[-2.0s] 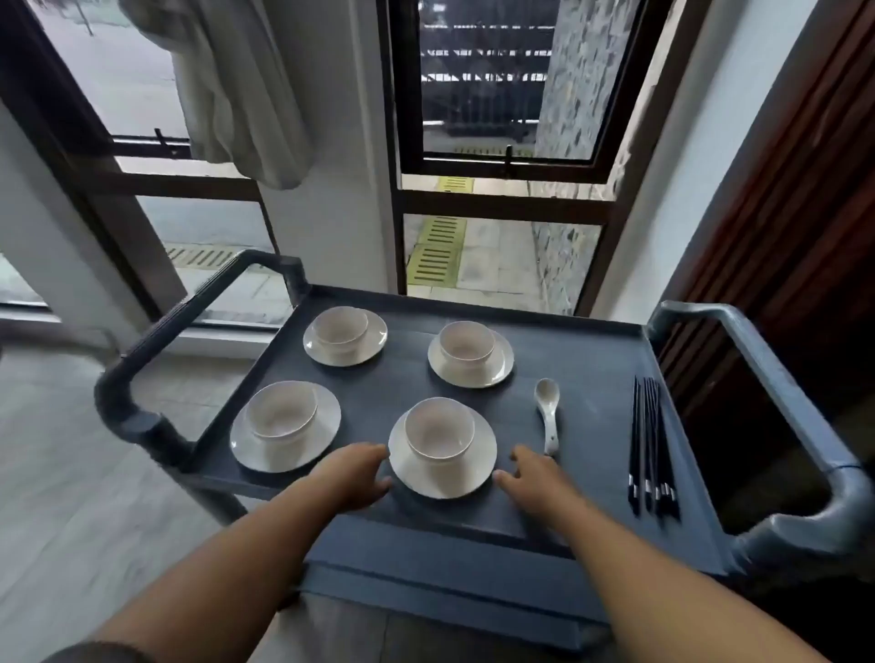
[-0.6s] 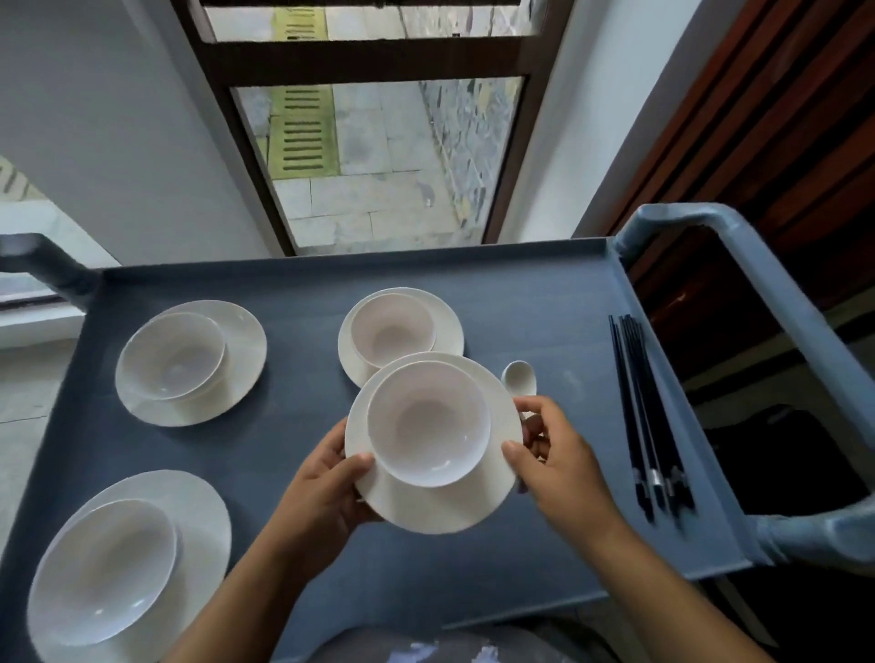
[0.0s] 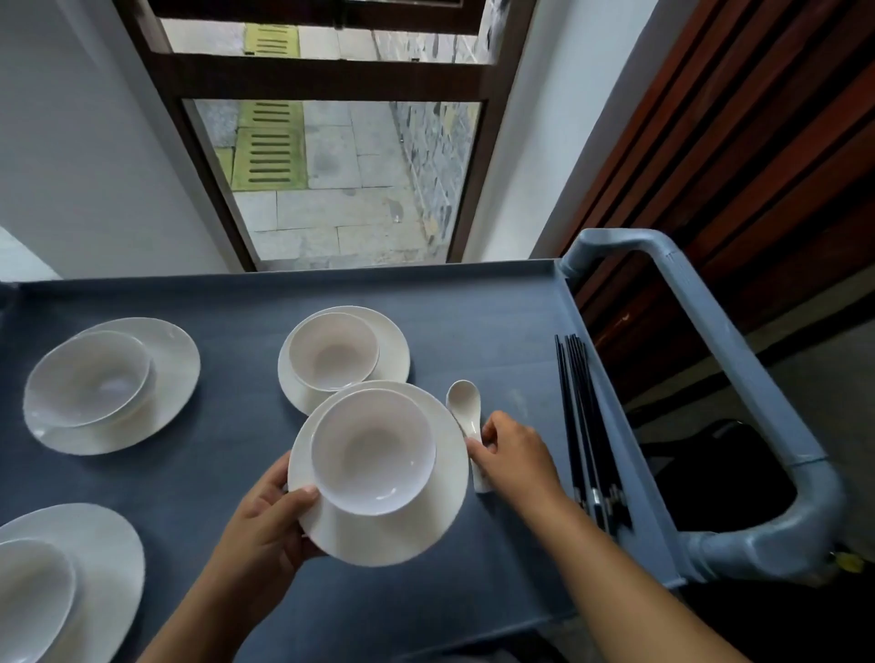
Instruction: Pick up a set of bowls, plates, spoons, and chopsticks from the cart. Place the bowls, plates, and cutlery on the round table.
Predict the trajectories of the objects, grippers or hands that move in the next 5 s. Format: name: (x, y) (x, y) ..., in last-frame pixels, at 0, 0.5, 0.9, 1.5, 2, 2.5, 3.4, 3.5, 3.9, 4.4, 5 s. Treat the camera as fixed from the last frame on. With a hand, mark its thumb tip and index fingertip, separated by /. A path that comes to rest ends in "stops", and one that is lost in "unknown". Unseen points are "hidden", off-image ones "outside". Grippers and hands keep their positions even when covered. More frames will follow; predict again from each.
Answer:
white bowl on white plate: (376, 466) (405, 464) (434, 470) (435, 469) (404, 445) (324, 449) outside outside hidden hidden hidden
white soup spoon: (469, 422) (538, 415) (574, 420) (551, 412) (565, 388) (461, 383) (113, 586) outside outside hidden hidden
pair of black chopsticks: (569, 424) (569, 424) (571, 415) (565, 422) (544, 408) (466, 410) (152, 594) outside outside hidden hidden
left hand: (317, 492)/(332, 448) (348, 493)/(360, 444) (377, 494)/(388, 440) (377, 491)/(390, 440) (346, 469)/(359, 421) (267, 483)/(277, 433) outside outside unknown
right hand: (465, 436)/(489, 446) (548, 442)/(554, 443) (569, 435)/(589, 441) (572, 429)/(578, 430) (542, 402)/(539, 407) (420, 408)/(446, 428) outside outside unknown

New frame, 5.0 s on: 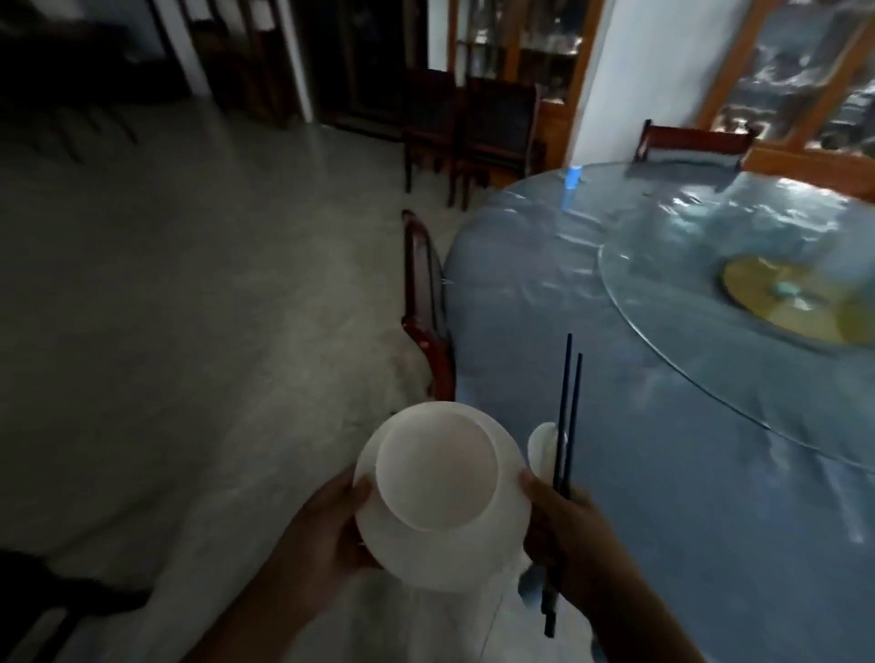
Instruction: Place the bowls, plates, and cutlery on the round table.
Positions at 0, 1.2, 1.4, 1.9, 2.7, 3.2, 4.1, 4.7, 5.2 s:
white bowl on white plate: (442, 488) (402, 230) (432, 227) (499, 270) (520, 295) stops
white soup spoon: (544, 455) (449, 230) (473, 228) (524, 285) (540, 316) (541, 274) (561, 290) (562, 305) (567, 306)
pair of black chopsticks: (562, 483) (446, 232) (468, 232) (515, 286) (530, 312) (528, 272) (521, 267) (521, 289) (523, 293)
left hand: (373, 483)/(392, 460) (374, 200)/(384, 200) (411, 202)/(422, 204) (494, 241)/(503, 248) (518, 271)/(535, 270) (491, 251)/(483, 257) (479, 278)/(473, 281) (479, 290)/(475, 296) (483, 297)/(473, 294)
right hand: (520, 479)/(538, 507) (432, 238)/(432, 246) (459, 236)/(455, 240) (512, 288)/(503, 286) (530, 313)/(522, 313) (534, 275)/(525, 270) (559, 282)/(551, 288) (551, 301)/(543, 304) (552, 306)/(547, 306)

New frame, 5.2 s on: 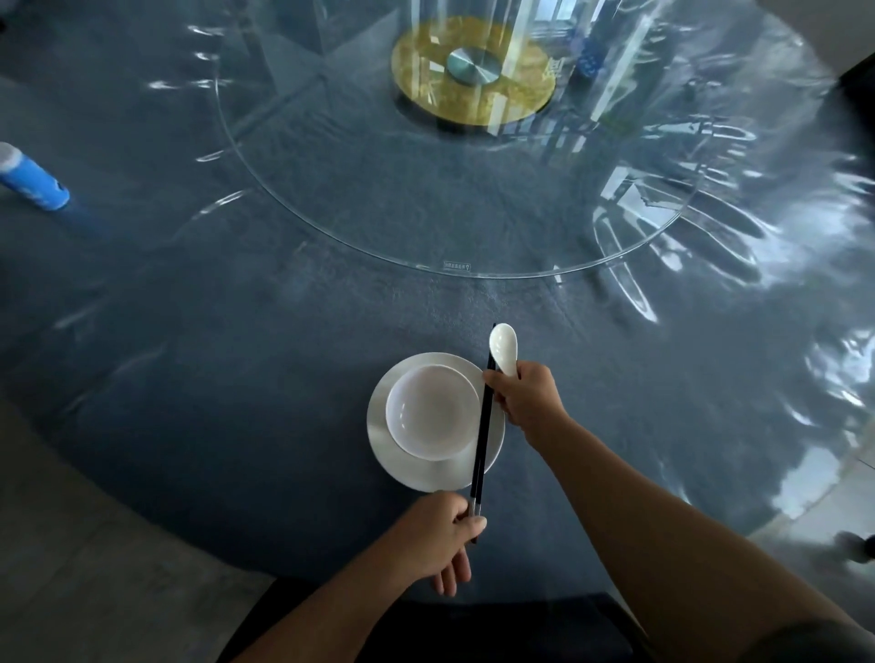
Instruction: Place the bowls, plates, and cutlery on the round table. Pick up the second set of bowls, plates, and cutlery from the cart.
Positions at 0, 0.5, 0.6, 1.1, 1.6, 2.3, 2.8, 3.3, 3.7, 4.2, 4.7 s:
white soup spoon: (506, 355) (501, 356) (502, 356) (493, 371) (451, 407) (433, 408) hidden hidden hidden hidden hidden
left hand: (479, 517)/(469, 540) (486, 517)/(466, 545) (488, 515)/(466, 545) (372, 430)/(373, 442) (391, 410)/(401, 376) (394, 407)/(398, 376) (531, 427)/(521, 423) outside outside outside outside
right hand: (488, 376)/(498, 388) (486, 372)/(497, 376) (486, 372)/(498, 379) (507, 403)/(491, 394) (475, 413)/(476, 397) (450, 407)/(477, 398) (622, 460)/(634, 482) outside outside outside outside

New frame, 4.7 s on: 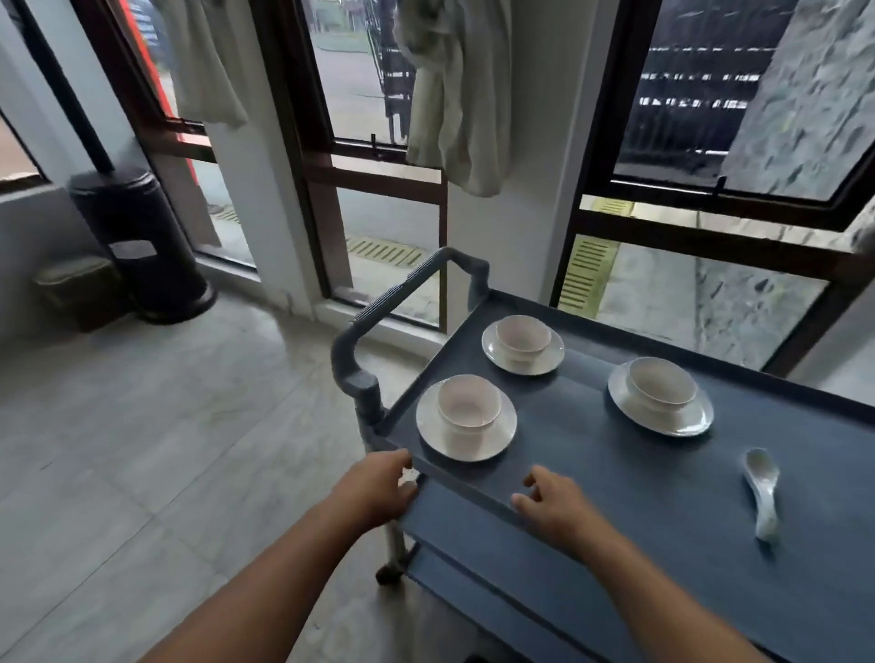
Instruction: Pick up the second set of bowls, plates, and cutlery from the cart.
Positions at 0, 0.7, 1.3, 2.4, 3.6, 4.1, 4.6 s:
white bowl on white plate: (468, 413) (469, 416) (582, 435) (692, 461) (759, 479) (766, 481) (715, 456)
white soup spoon: (763, 488) (763, 488) (763, 488) (768, 483) outside outside (825, 466)
pair of black chopsticks: hidden hidden hidden outside outside outside (814, 469)
left hand: (415, 480)/(413, 469) (430, 419)/(431, 404) (537, 425)/(557, 405) (641, 458)/(649, 433) (703, 466)/(711, 447) (706, 468)/(715, 449) (664, 460)/(667, 437)
right hand: (511, 495)/(525, 490) (507, 436)/(520, 435) (626, 479)/(636, 485) (770, 496)/(791, 512) outside outside (807, 477)/(796, 475)

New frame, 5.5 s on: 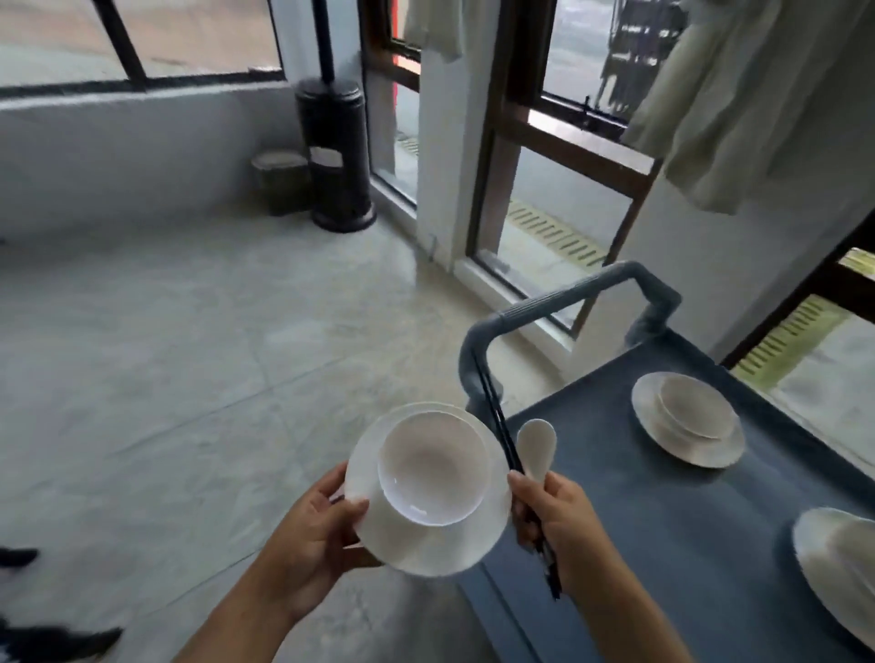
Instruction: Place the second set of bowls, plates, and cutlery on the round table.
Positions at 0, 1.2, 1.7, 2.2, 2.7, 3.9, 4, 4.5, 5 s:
white bowl on white plate: (431, 483) outside outside outside outside outside stops
white soup spoon: (536, 457) outside outside outside outside outside outside outside outside
pair of black chopsticks: (520, 478) outside outside outside outside outside outside outside outside
left hand: (372, 511)/(383, 466) outside outside outside outside outside outside outside outside
right hand: (508, 478)/(521, 498) outside/(1, 298) outside outside outside outside outside outside outside

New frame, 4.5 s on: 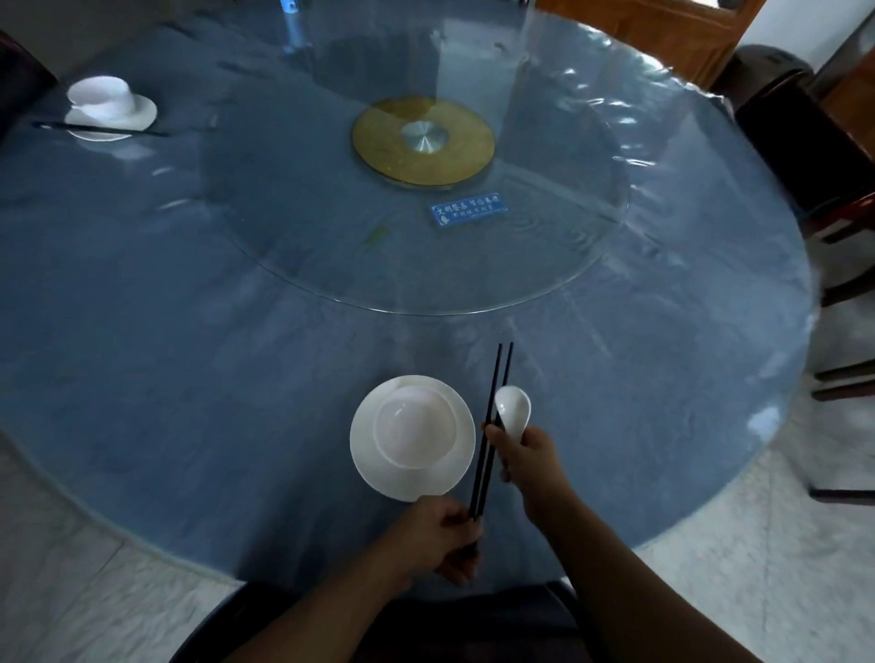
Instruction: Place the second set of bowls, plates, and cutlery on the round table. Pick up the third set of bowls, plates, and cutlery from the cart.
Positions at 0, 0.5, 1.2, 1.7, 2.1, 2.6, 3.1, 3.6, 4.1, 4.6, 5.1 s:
white soup spoon: (514, 417) (483, 369) (468, 364) (461, 400) (435, 424) (419, 427) (433, 435) (433, 435) hidden hidden hidden
pair of black chopsticks: (488, 444) (461, 449) (456, 444) (456, 442) (456, 442) (456, 442) (456, 442) (456, 442) hidden hidden hidden
left hand: (482, 525)/(477, 538) (462, 524)/(456, 536) (462, 501)/(436, 532) (357, 453)/(360, 461) (384, 430)/(387, 403) (385, 429)/(384, 410) (328, 494)/(338, 477) outside outside outside unknown
right hand: (488, 430)/(490, 446) (467, 392)/(476, 400) (457, 373)/(463, 393) (486, 420)/(465, 420) (459, 423)/(456, 413) (436, 424)/(451, 415) (481, 445)/(489, 428) outside/(156, 609) outside outside unknown

